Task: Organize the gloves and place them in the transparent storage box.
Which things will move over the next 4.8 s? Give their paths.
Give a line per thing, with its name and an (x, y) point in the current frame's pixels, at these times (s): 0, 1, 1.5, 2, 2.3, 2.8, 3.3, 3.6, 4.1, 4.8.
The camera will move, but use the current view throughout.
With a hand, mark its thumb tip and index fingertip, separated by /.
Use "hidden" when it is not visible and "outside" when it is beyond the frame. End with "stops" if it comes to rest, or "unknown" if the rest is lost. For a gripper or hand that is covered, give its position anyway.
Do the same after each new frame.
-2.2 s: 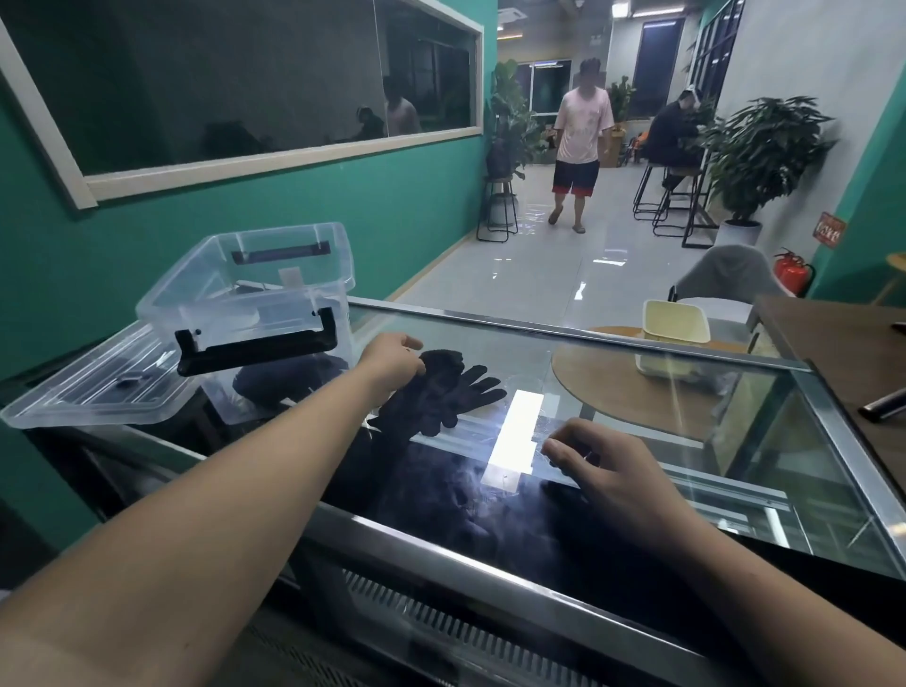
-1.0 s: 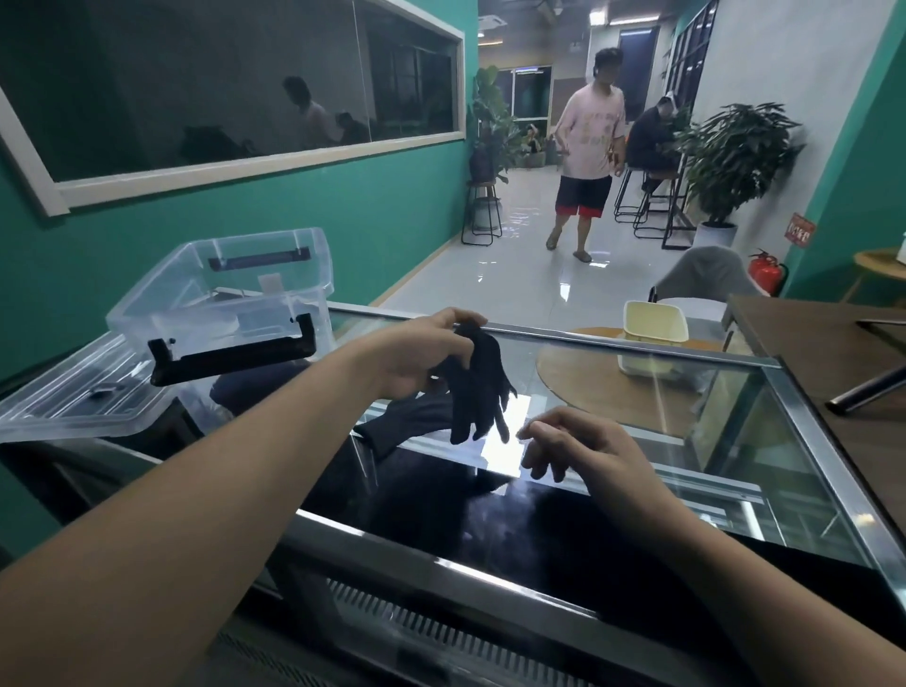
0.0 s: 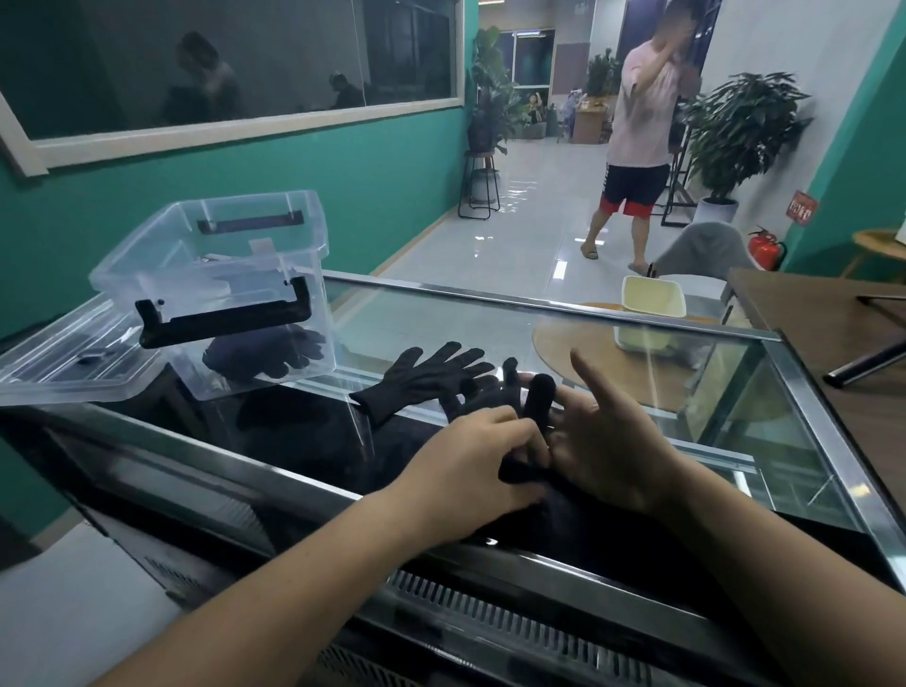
black glove: (507, 414) (501, 448) (508, 444) (524, 455) stops
black glove: (415, 381) (415, 381) (415, 381) (430, 379) (424, 379) (432, 361) (509, 357) (562, 419) (545, 435) (558, 448)
left hand: (542, 488)/(539, 462) (514, 478)/(504, 440) (500, 451)/(494, 403) (396, 384)/(393, 371) (385, 390)/(360, 388) (384, 356)/(377, 332) (473, 368)/(479, 343) (516, 439)/(526, 425) (542, 485)/(547, 469) (539, 477)/(531, 443)
right hand: (570, 350)/(506, 376) (513, 450)/(508, 402) (510, 459)/(509, 397) (513, 454)/(512, 400) (514, 448)/(513, 403) (514, 449)/(516, 399) (523, 428)/(518, 410) (543, 410)/(546, 431) (538, 417)/(549, 369) (547, 425)/(564, 351)

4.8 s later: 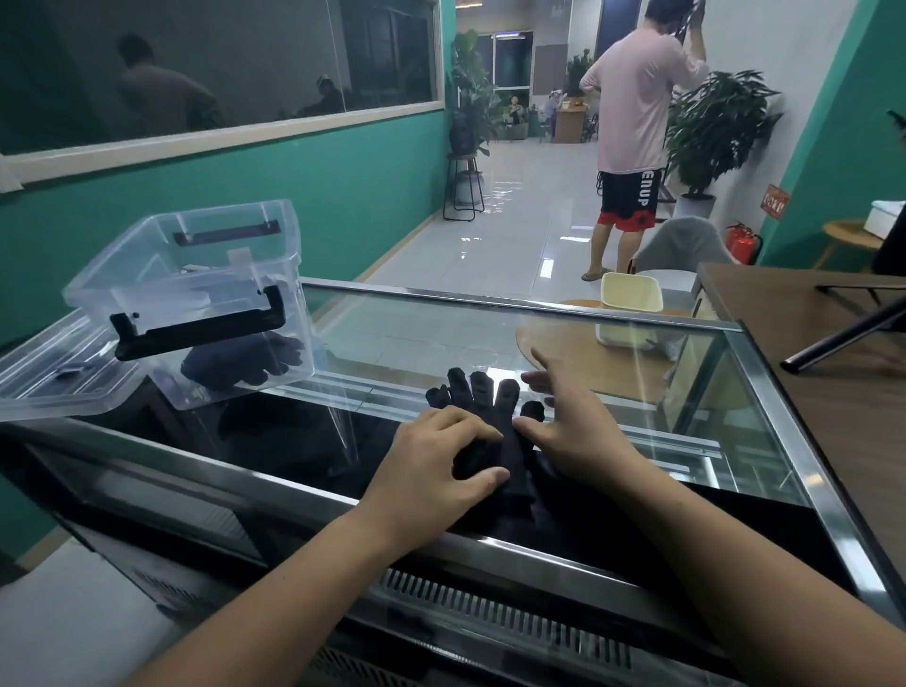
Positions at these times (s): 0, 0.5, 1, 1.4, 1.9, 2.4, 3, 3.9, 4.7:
black glove: (493, 445) (493, 445) (493, 445) (493, 445) (493, 445) (493, 445) (493, 445) (493, 445) (468, 452)
black glove: (488, 435) (485, 433) (476, 438) (478, 439) (473, 440) (474, 439) (474, 438) (477, 441) (467, 442)
left hand: (507, 469)/(500, 437) (483, 444)/(477, 405) (450, 373)/(433, 365) (455, 383)/(450, 354) (435, 380)/(435, 383) (452, 390)/(453, 388) (451, 378)/(457, 375) (468, 413)/(462, 406) (443, 468)/(444, 464)
right hand: (518, 419)/(532, 348) (497, 433)/(488, 413) (497, 438)/(490, 425) (496, 438)/(489, 426) (493, 444)/(485, 429) (491, 445)/(486, 432) (491, 445)/(486, 432) (490, 443)/(485, 433) (474, 504)/(485, 477)

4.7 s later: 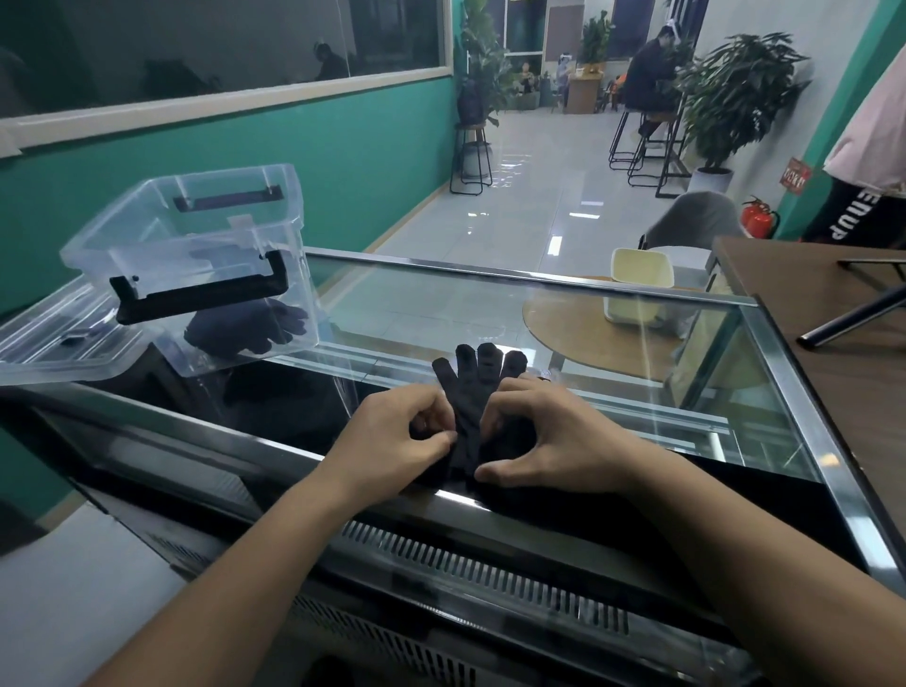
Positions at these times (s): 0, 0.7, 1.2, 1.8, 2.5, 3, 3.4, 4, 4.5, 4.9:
left hand: (447, 437)/(449, 433) (461, 449)/(452, 447) (478, 471)/(467, 446) (453, 418)/(445, 418) (454, 423)/(456, 412) (463, 434)/(463, 417) (441, 403)/(439, 408) (463, 429)/(455, 405) (441, 403)/(436, 399) (432, 405)/(440, 398)
right hand: (479, 472)/(490, 446) (487, 443)/(491, 439) (488, 447)/(485, 439) (486, 426)/(484, 415) (497, 416)/(500, 408) (494, 440)/(481, 419) (484, 408)/(488, 398) (490, 426)/(482, 412) (486, 411)/(481, 403) (492, 405)/(500, 399)

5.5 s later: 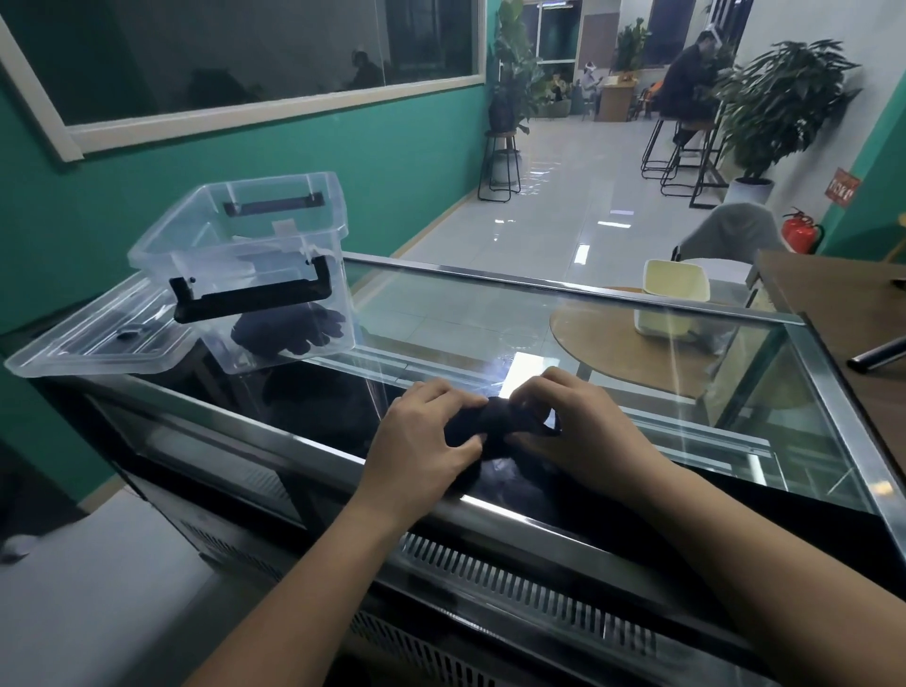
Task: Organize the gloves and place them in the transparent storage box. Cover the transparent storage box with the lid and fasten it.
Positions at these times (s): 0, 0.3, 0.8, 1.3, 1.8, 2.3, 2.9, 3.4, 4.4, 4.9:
black glove: (494, 422) (498, 420) (334, 242) (261, 227) (269, 308) (269, 308) (269, 308) (269, 308) hidden hidden
black glove: (493, 419) (497, 418) (332, 241) (260, 225) (265, 305) (265, 305) (265, 305) (265, 305) hidden hidden
transparent storage box: (255, 272) (255, 272) (255, 272) (255, 272) (255, 272) (255, 272) (279, 260) (283, 257) (224, 215) (224, 215)
transparent lid with black handle: (115, 333) (115, 333) (115, 333) (115, 333) (115, 333) (115, 333) (139, 318) (149, 315) (52, 244) (81, 222)
left hand: (479, 435)/(484, 399) (474, 427)/(480, 395) (290, 244)/(291, 211) (221, 226)/(223, 210) (186, 214)/(193, 219) (99, 300)/(104, 299) (151, 311)/(132, 313) (127, 307)/(105, 304) (8, 218)/(3, 225) (57, 176)/(58, 185)
right hand: (519, 440)/(514, 413) (518, 434)/(507, 410) (341, 256)/(343, 235) (263, 222)/(264, 209) (275, 209)/(275, 227) (173, 205)/(177, 223) (278, 186)/(276, 175) (305, 195)/(322, 170) (29, 182)/(61, 209) (74, 170)/(79, 180)

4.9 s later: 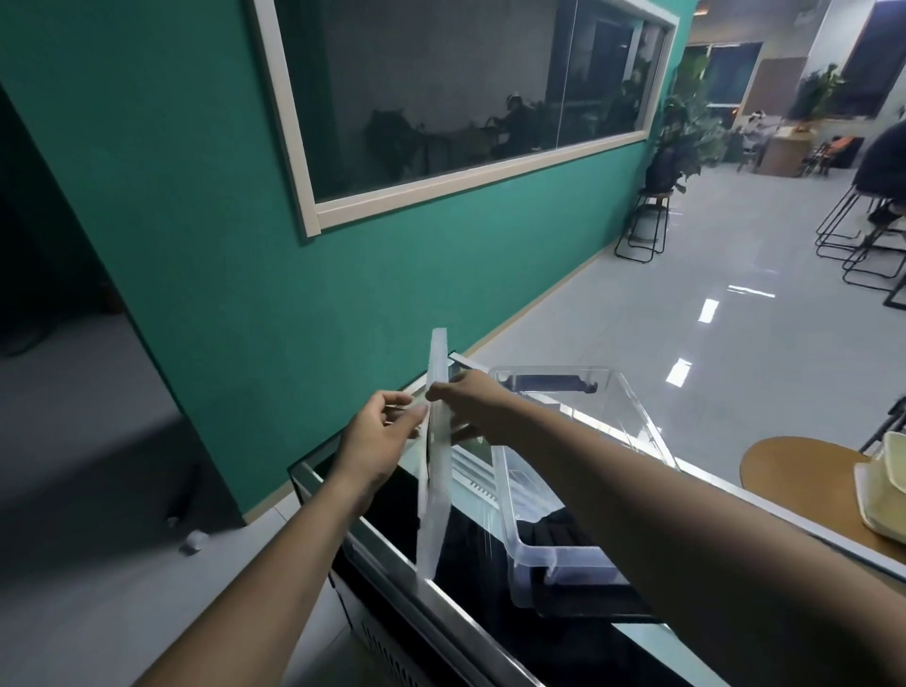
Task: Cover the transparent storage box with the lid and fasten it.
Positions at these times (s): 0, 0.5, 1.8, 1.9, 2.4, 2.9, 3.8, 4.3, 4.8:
transparent storage box: (578, 489) (578, 489) (556, 480) (548, 475) (574, 466) (586, 469) (566, 471) stops
transparent lid with black handle: (435, 453) (518, 417) (548, 446) (543, 444) (561, 435) (570, 437) (555, 439) stops
left hand: (421, 403)/(413, 403) (424, 401)/(432, 419) (490, 396)/(482, 406) (488, 389)/(481, 397) (540, 370)/(536, 371) (546, 373)/(539, 363) (447, 425)/(467, 444) (442, 422)/(440, 418) (446, 409)/(435, 400)
right hand: (434, 397)/(437, 409) (585, 367)/(566, 376) (627, 443)/(637, 462) (615, 454)/(620, 478) (552, 474)/(547, 545) (558, 462)/(546, 540) (662, 413)/(634, 433) (642, 418)/(656, 439) (652, 417)/(654, 425)

